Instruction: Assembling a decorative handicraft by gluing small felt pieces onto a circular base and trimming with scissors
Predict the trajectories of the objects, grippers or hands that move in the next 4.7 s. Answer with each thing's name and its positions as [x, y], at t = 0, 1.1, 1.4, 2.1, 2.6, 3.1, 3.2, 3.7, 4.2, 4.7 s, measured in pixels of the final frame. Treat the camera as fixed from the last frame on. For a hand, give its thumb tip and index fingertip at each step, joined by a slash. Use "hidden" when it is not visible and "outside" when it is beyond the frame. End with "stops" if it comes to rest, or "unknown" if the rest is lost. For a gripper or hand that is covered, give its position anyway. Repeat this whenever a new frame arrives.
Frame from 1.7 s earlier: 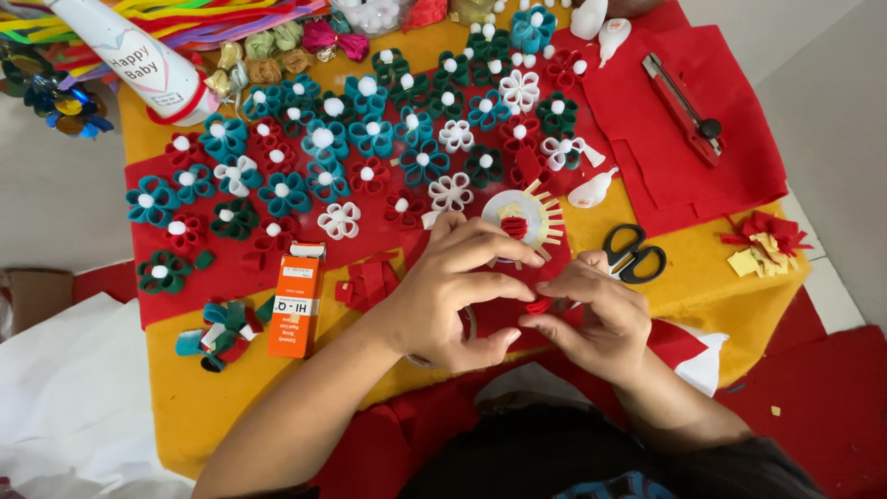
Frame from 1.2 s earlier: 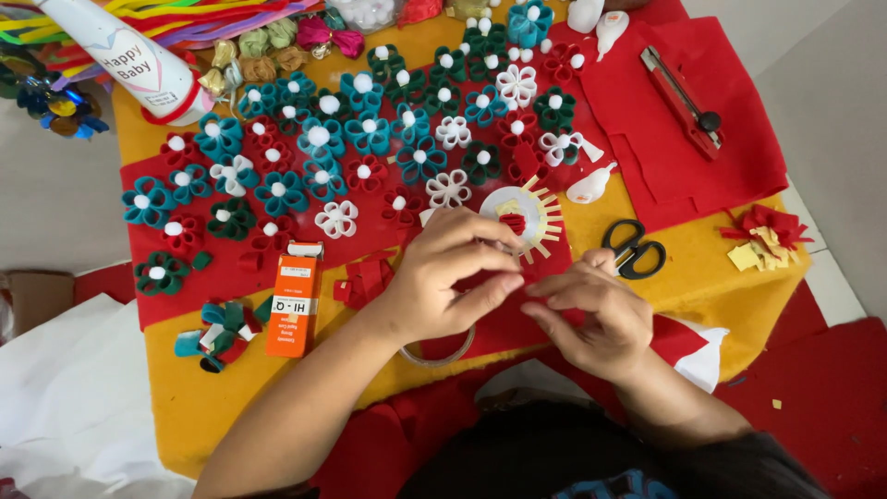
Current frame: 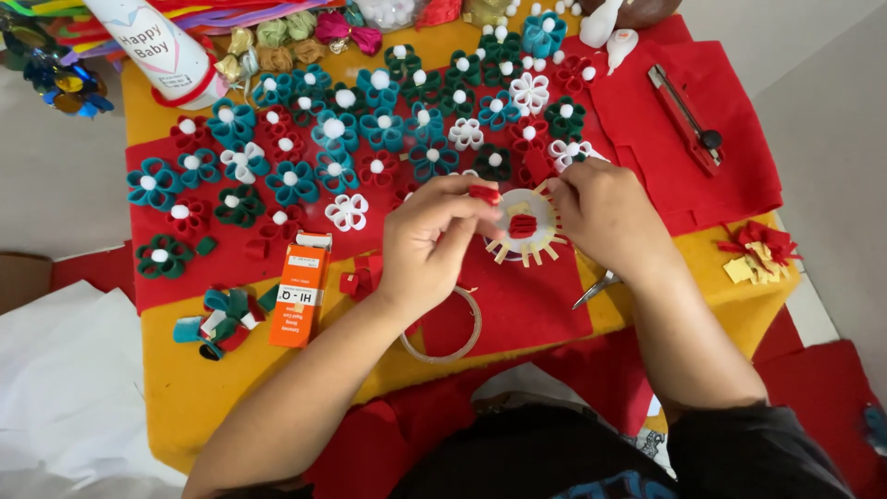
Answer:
black-handled scissors: [604, 281] [633, 276] [643, 260] [612, 313] [601, 297] [601, 294] [600, 293] [585, 283] [576, 281] [578, 278]
folded red felt piece: [484, 194] [495, 166] [495, 168] [493, 164] [546, 267] [562, 261] stops
left hand: [476, 205]/[494, 216] [516, 241]/[512, 171] [506, 238]/[509, 170] [503, 252]/[509, 168] [523, 275]/[554, 276] [529, 271]/[562, 267] stops
right hand: [559, 181]/[560, 189] [660, 287]/[645, 261] [654, 288]/[661, 264] [616, 338]/[619, 341] [606, 312]/[591, 321] [608, 309]/[592, 319] [603, 305]/[587, 316] [582, 299]/[577, 307] [566, 301]/[570, 309] [563, 301]/[578, 307]

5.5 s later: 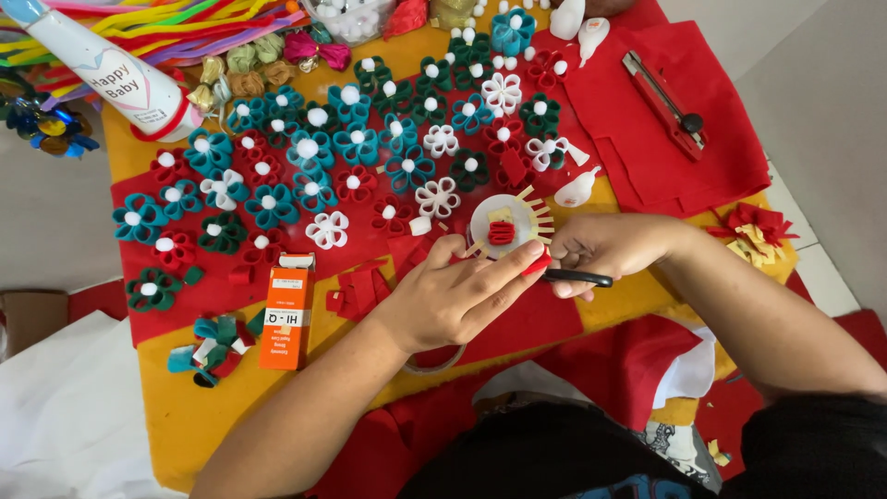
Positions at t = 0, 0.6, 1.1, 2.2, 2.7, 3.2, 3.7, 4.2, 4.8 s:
black-handled scissors: [557, 274] [557, 276] [556, 275] [517, 287] [523, 296] stops
folded red felt piece: [536, 263] [537, 263] [541, 264] [414, 165] [426, 180] [492, 238] [463, 210] [494, 238] [503, 265]
left hand: [505, 272]/[537, 268] [507, 272]/[540, 267] [507, 274]/[542, 267] [446, 224]/[421, 169] [428, 210]/[432, 184] [471, 263]/[481, 243] [451, 238]/[469, 208] [463, 288]/[504, 247] [445, 327]/[509, 276]
right hand: [555, 296]/[570, 293] [556, 298]/[574, 295] [554, 299]/[572, 294] [523, 285]/[530, 279] [509, 253]/[508, 251] [527, 251]/[535, 236] [525, 270]/[523, 254] [533, 253]/[545, 244] [553, 254]/[557, 251]

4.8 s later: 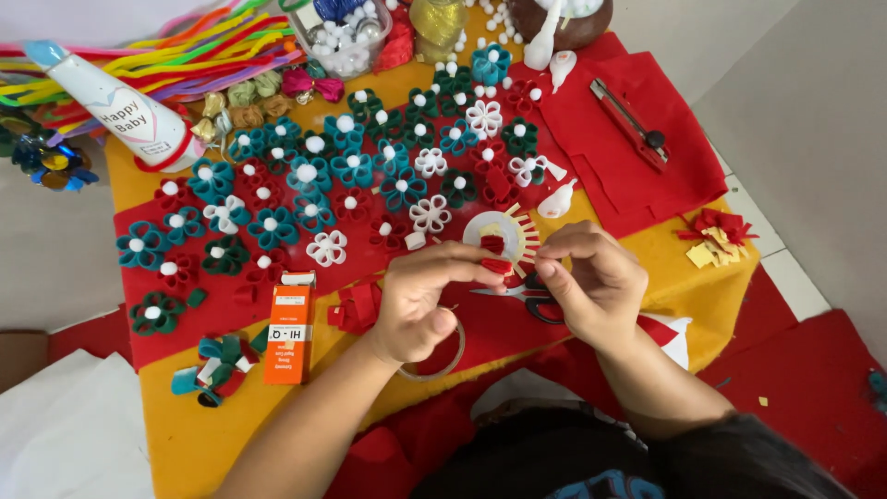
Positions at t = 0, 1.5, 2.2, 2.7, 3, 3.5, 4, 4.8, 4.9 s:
folded red felt piece: [498, 268] [473, 181] [489, 204] [494, 208] [492, 208] [489, 206] [486, 202] [432, 185] [430, 184]
folded red felt piece: [492, 244] [490, 248] [493, 297] [497, 302] [496, 302] [495, 299] [492, 294] [480, 280] [479, 278]
left hand: [448, 324]/[503, 279] [511, 259]/[483, 184] [498, 330]/[490, 213] [497, 332]/[492, 218] [498, 336]/[491, 218] [501, 333]/[490, 215] [506, 326]/[483, 202] [505, 308]/[434, 196] [508, 304]/[429, 194]
right hand: [541, 259]/[544, 257] [569, 267]/[576, 259] [511, 310]/[529, 295] [510, 311]/[528, 290] [510, 313]/[526, 290] [512, 310]/[524, 291] [515, 304]/[522, 294] [501, 286]/[508, 259] [498, 284]/[504, 264]

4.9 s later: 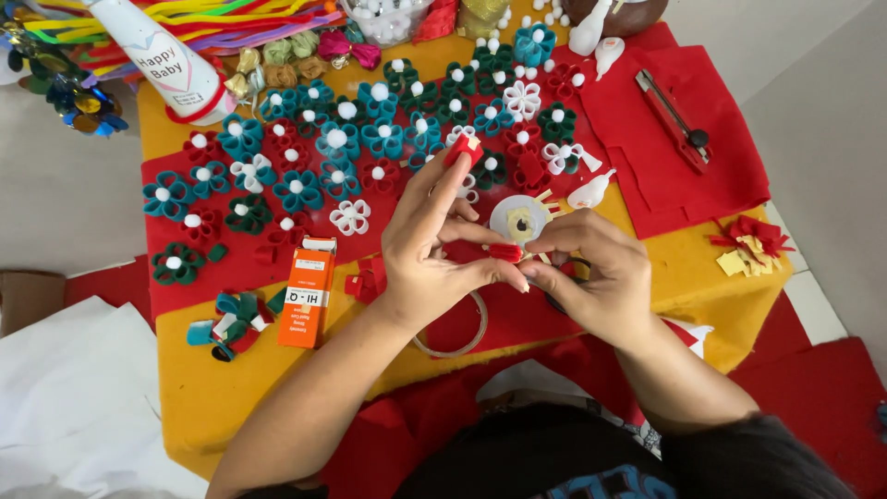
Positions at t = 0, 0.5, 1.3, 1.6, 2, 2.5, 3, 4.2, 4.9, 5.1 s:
folded red felt piece: [464, 150] [461, 145] [542, 199] [542, 204] [559, 206] [577, 221] [568, 219] [559, 222] [543, 226] [545, 228]
folded red felt piece: [504, 252] [511, 234] [542, 296] [542, 297] [538, 299] [509, 225] [507, 222] stops
left hand: [530, 282]/[463, 159] [519, 247]/[463, 155] [556, 311]/[552, 211] [548, 308]/[547, 215] [548, 314]/[544, 220] [516, 237]/[503, 218] [514, 236]/[503, 221] [507, 233]/[509, 213] stops
right hand: [521, 263]/[529, 242] [531, 248]/[537, 237] [549, 224]/[553, 187] [541, 221]/[543, 191] [563, 212]/[569, 196] [582, 218]/[579, 209] [568, 230]/[592, 218] [558, 231]/[575, 217] [530, 234]/[553, 223] [534, 238]/[556, 226]

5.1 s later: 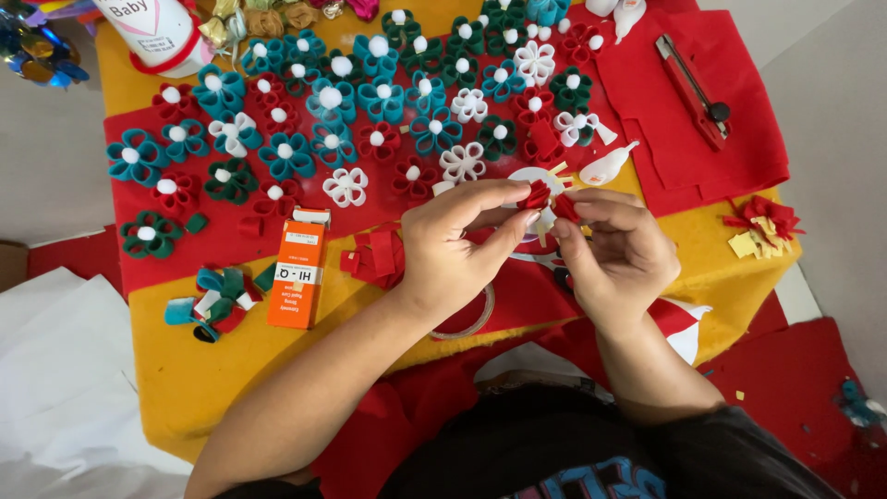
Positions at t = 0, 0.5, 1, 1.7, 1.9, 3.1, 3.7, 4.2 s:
black-handled scissors: [553, 263] [553, 263] [556, 263] [632, 274] [637, 264] [611, 257] stops
folded red felt piece: [565, 208] [591, 196] [599, 243] [664, 267] [664, 263] [634, 256] stops
folded red felt piece: [535, 195] [534, 199] [527, 184] [556, 195] [559, 197] [588, 213] stops
left hand: [527, 208]/[528, 187] [528, 208]/[525, 185] [531, 210]/[523, 169] [513, 221]/[538, 178] [508, 221]/[544, 177] [540, 268]/[568, 196] stops
right hand: [554, 219]/[578, 206] [595, 205]/[620, 197] [585, 273]/[590, 246] [649, 297]/[657, 260] [643, 290]/[658, 257] [604, 305]/[622, 248] [603, 305]/[626, 248] [599, 300]/[628, 251]

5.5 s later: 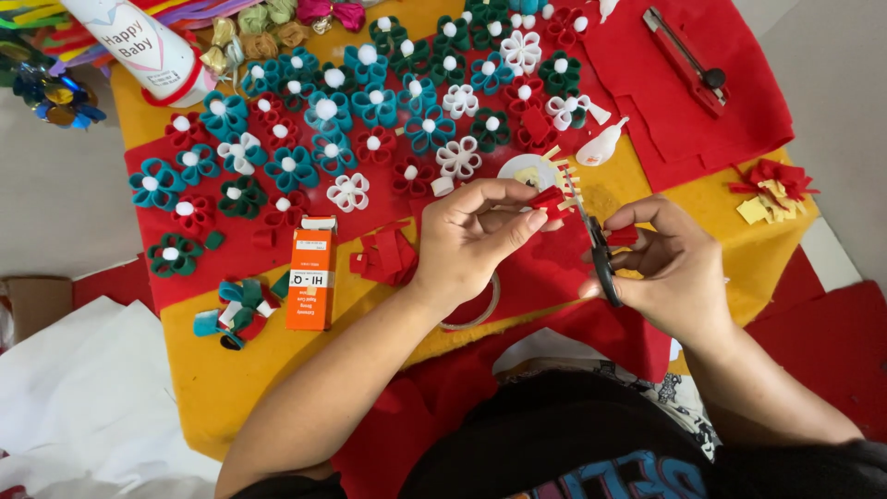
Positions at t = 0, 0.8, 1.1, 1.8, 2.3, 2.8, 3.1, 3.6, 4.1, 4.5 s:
black-handled scissors: [596, 243] [591, 262] [610, 233] [592, 244] [592, 244] [592, 244] [592, 244] hidden hidden hidden
folded red felt piece: [622, 236] [623, 242] [626, 208] [624, 228] [603, 204] [600, 202] [580, 210] [582, 200] stops
folded red felt piece: [549, 204] [540, 181] [538, 195] [535, 203] [544, 209] [525, 194] [536, 217] [550, 235] [554, 243] [558, 244]
left hand: [538, 224]/[534, 202] [525, 214]/[526, 172] [528, 215]/[525, 185] [530, 222]/[508, 193] [537, 225]/[516, 196] [522, 207]/[498, 183] [527, 230]/[507, 180] [551, 251]/[525, 191] [547, 256]/[525, 206] [544, 255]/[529, 220]
right hand: [588, 288]/[612, 228] [606, 290]/[615, 239] [619, 264]/[616, 197] [638, 228]/[618, 214] [604, 215]/[603, 200] [611, 208]/[620, 185] [586, 218]/[603, 208] [569, 208]/[588, 189] [573, 207]/[588, 189] [564, 201]/[580, 182]

